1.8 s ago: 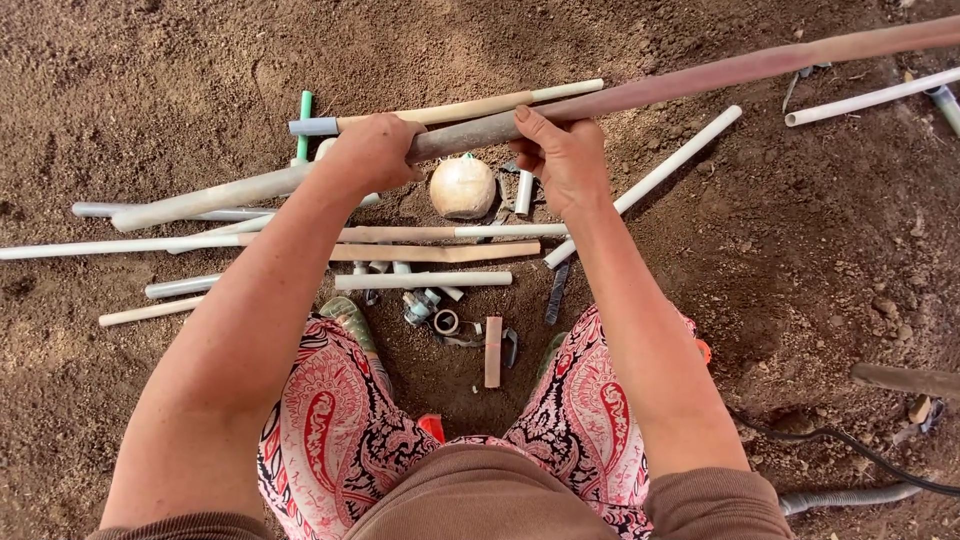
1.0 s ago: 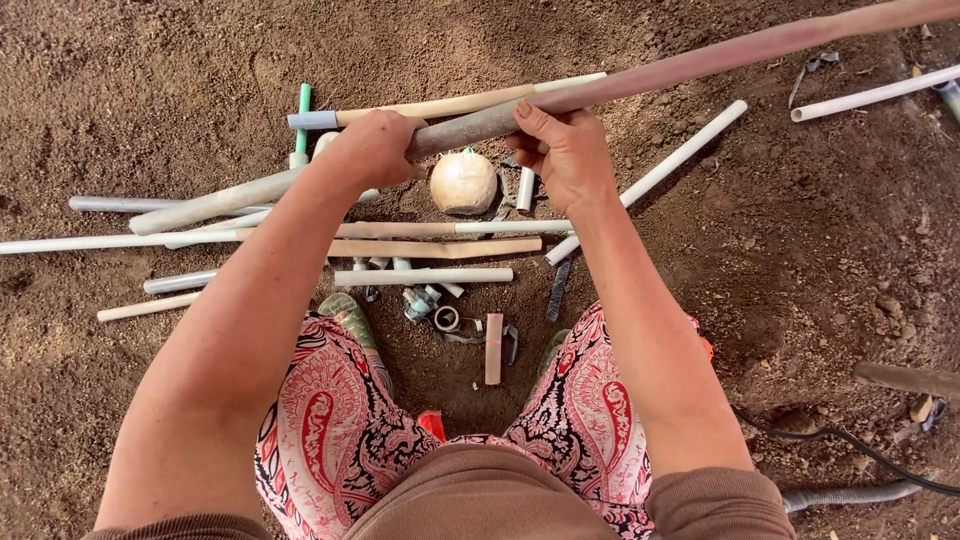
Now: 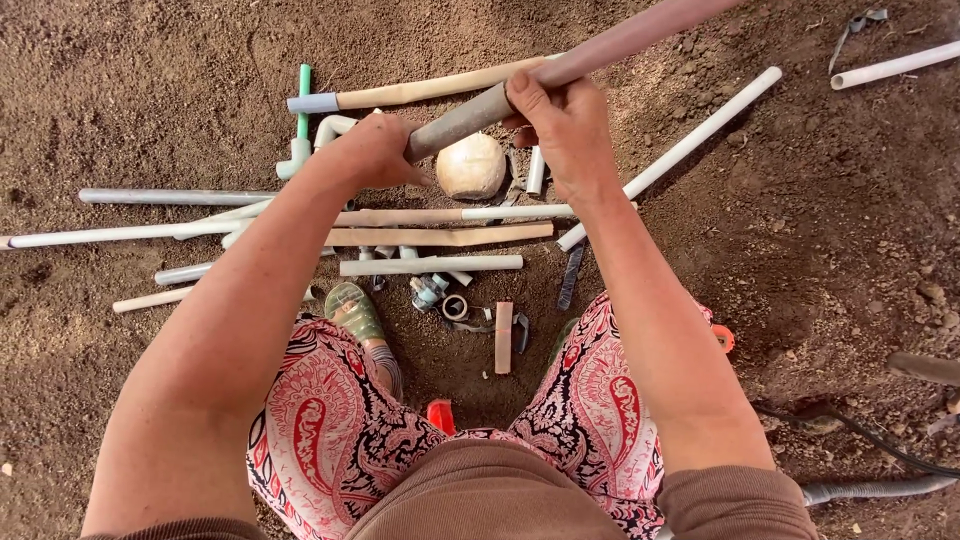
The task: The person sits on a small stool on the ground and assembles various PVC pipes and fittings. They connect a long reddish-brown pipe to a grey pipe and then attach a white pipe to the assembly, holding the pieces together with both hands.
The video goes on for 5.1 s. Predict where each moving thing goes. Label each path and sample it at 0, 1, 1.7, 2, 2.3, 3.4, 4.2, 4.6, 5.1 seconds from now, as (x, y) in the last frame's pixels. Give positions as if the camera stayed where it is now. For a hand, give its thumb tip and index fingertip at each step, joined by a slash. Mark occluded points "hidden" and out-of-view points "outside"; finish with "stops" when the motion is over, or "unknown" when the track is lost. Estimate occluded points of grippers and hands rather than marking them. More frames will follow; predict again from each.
long reddish-brown pipe: (645, 30) (678, 25) (649, 39) (605, 50) (597, 41) (660, 26) (667, 26) (660, 24) (656, 28)
thick weathered grey pipe: (382, 158) (352, 155) (354, 159) (373, 163) (386, 159) (334, 161) stops
left hand: (428, 188)/(419, 166) (419, 176)/(417, 145) (424, 180)/(425, 136) (424, 187)/(423, 160) (429, 187)/(419, 163) (412, 167)/(425, 138) (409, 167)/(427, 142) (417, 168)/(422, 142) (410, 174)/(416, 146)
right hand: (513, 84)/(509, 89) (529, 74)/(524, 76) (527, 81)/(525, 81) (518, 86)/(520, 88) (517, 77)/(516, 79) (540, 62)/(540, 64) (536, 64)/(541, 65) (558, 45)/(558, 49) (592, 30)/(589, 41)

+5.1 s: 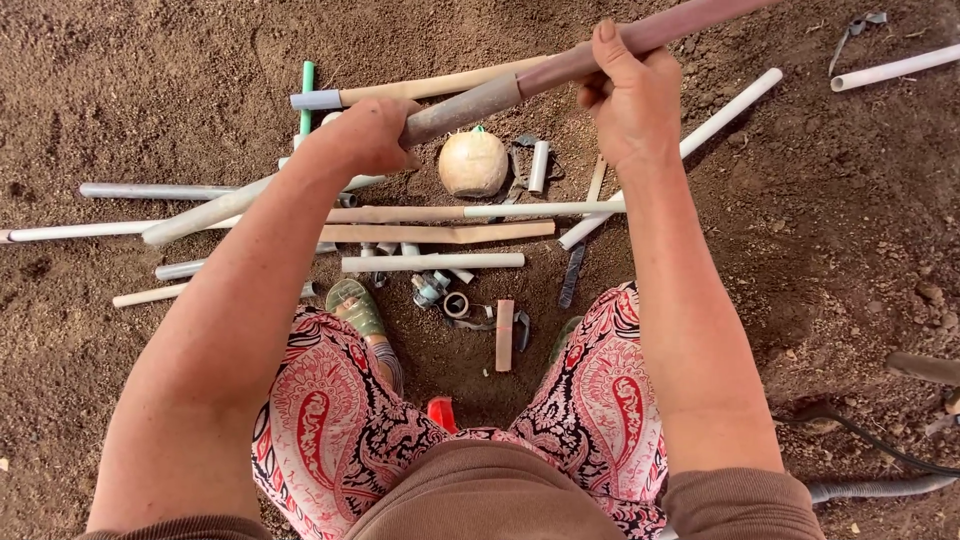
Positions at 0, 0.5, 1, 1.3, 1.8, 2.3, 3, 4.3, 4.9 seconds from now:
long reddish-brown pipe: (660, 27) (612, 50) (599, 53) (603, 53) (591, 58) (551, 56) hidden hidden hidden
thick weathered grey pipe: (336, 158) (339, 159) (348, 162) (359, 165) (360, 168) (366, 148) (515, 77) (647, 53) (602, 48)
left hand: (414, 171)/(419, 144) (420, 177)/(415, 145) (419, 178)/(417, 140) (424, 181)/(426, 148) (420, 188)/(422, 159) (422, 162)/(416, 139) (499, 140)/(488, 84) (396, 109)/(374, 72) (362, 263)/(343, 234)
right hand: (597, 29)/(594, 39) (622, 19)/(616, 31) (626, 14)/(623, 26) (631, 6)/(640, 16) (612, 13)/(617, 31) (500, 96)/(517, 73) (457, 114)/(467, 88) (585, 55)/(594, 51) (554, 49)/(571, 44)

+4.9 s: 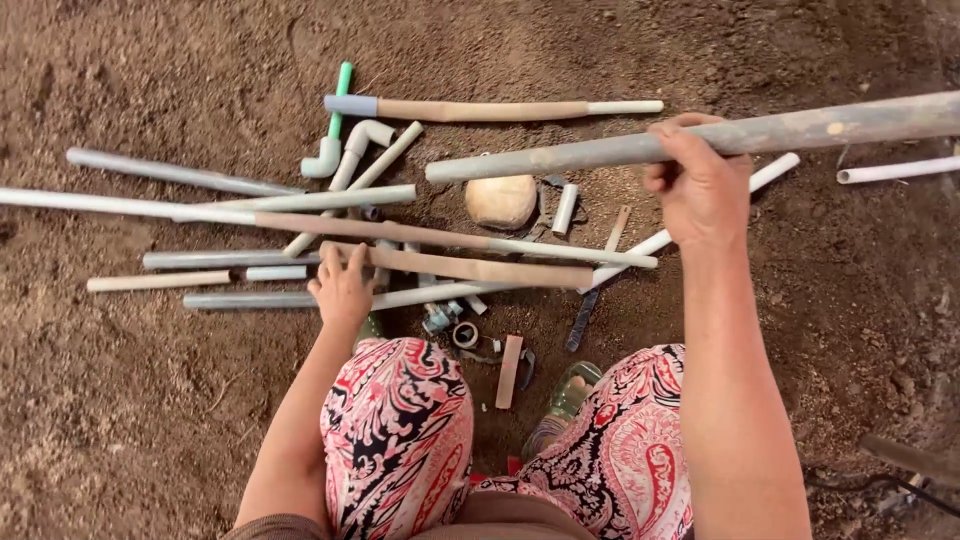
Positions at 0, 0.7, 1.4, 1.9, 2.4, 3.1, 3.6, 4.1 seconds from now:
thick weathered grey pipe: (705, 139) (701, 177) (730, 212) (752, 208) (784, 215) (768, 208) (756, 204) (746, 205)
bent tan pipe: (454, 268) (430, 286) (384, 300) (435, 266) (243, 323) (318, 299) (316, 319) (348, 322)
left hand: (377, 281)/(362, 248) (359, 309)/(349, 281) (347, 277)/(332, 255) (427, 197)/(411, 159) (456, 172)/(464, 151) (504, 239)/(486, 238) (512, 250)/(491, 247) (525, 260)/(515, 226)
right hand: (656, 129)/(672, 128) (732, 152)/(738, 168) (755, 200)/(759, 210) (796, 193)/(796, 192) (802, 189)/(820, 182) (864, 181)/(854, 202) (872, 180)/(857, 198) (864, 174)/(849, 194)

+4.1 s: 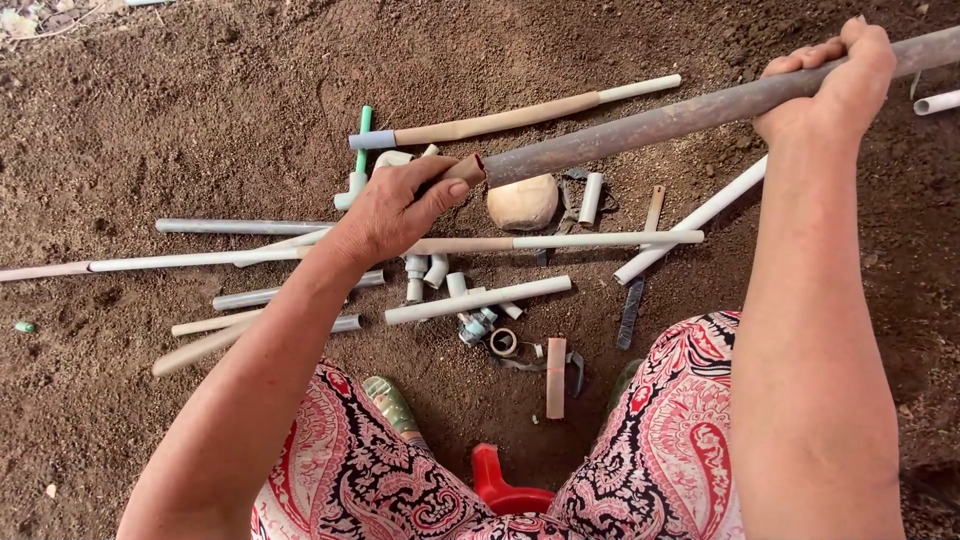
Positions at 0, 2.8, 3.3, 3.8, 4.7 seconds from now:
thick weathered grey pipe: (727, 105) hidden hidden (633, 69) (705, 98)
bent tan pipe: (312, 270) (289, 304) stops
slim pale greenish-white pipe: hidden (395, 203) (382, 212) (330, 169) (299, 214)
left hand: (462, 184)/(463, 166) (352, 274)/(336, 272) (349, 284)/(343, 287) (272, 139)/(267, 146) (450, 173)/(454, 146)

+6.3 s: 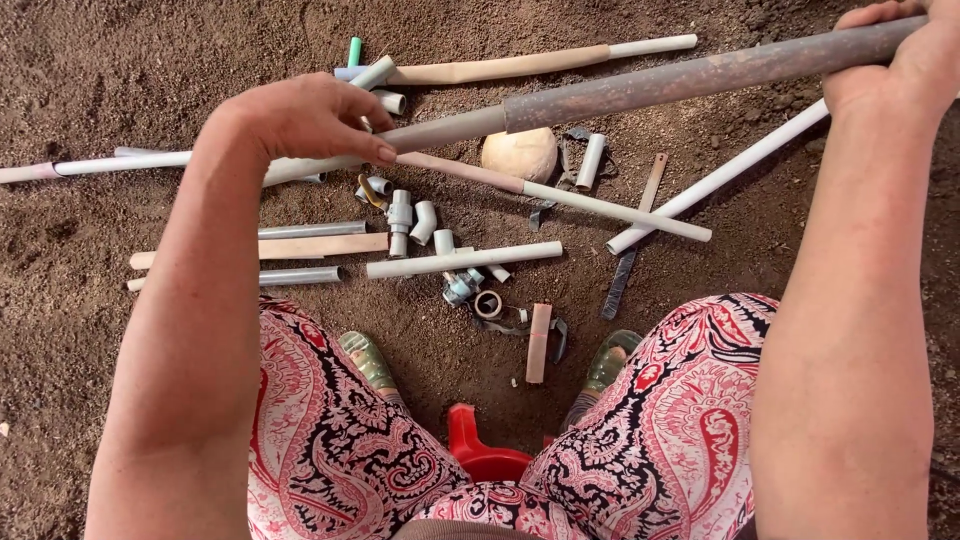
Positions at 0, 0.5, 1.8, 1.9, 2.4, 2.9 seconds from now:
thick weathered grey pipe: (742, 69) (714, 79) (711, 77) (712, 77) (627, 115) (625, 125)
left hand: (394, 155)/(395, 149) (474, 184)/(461, 169) (523, 170)/(513, 153) (521, 169)/(514, 155) (520, 182)/(497, 181) (527, 206)/(513, 195)
right hand: outside/(920, 14) outside outside outside (719, 24)/outside (631, 52)/(659, 58)

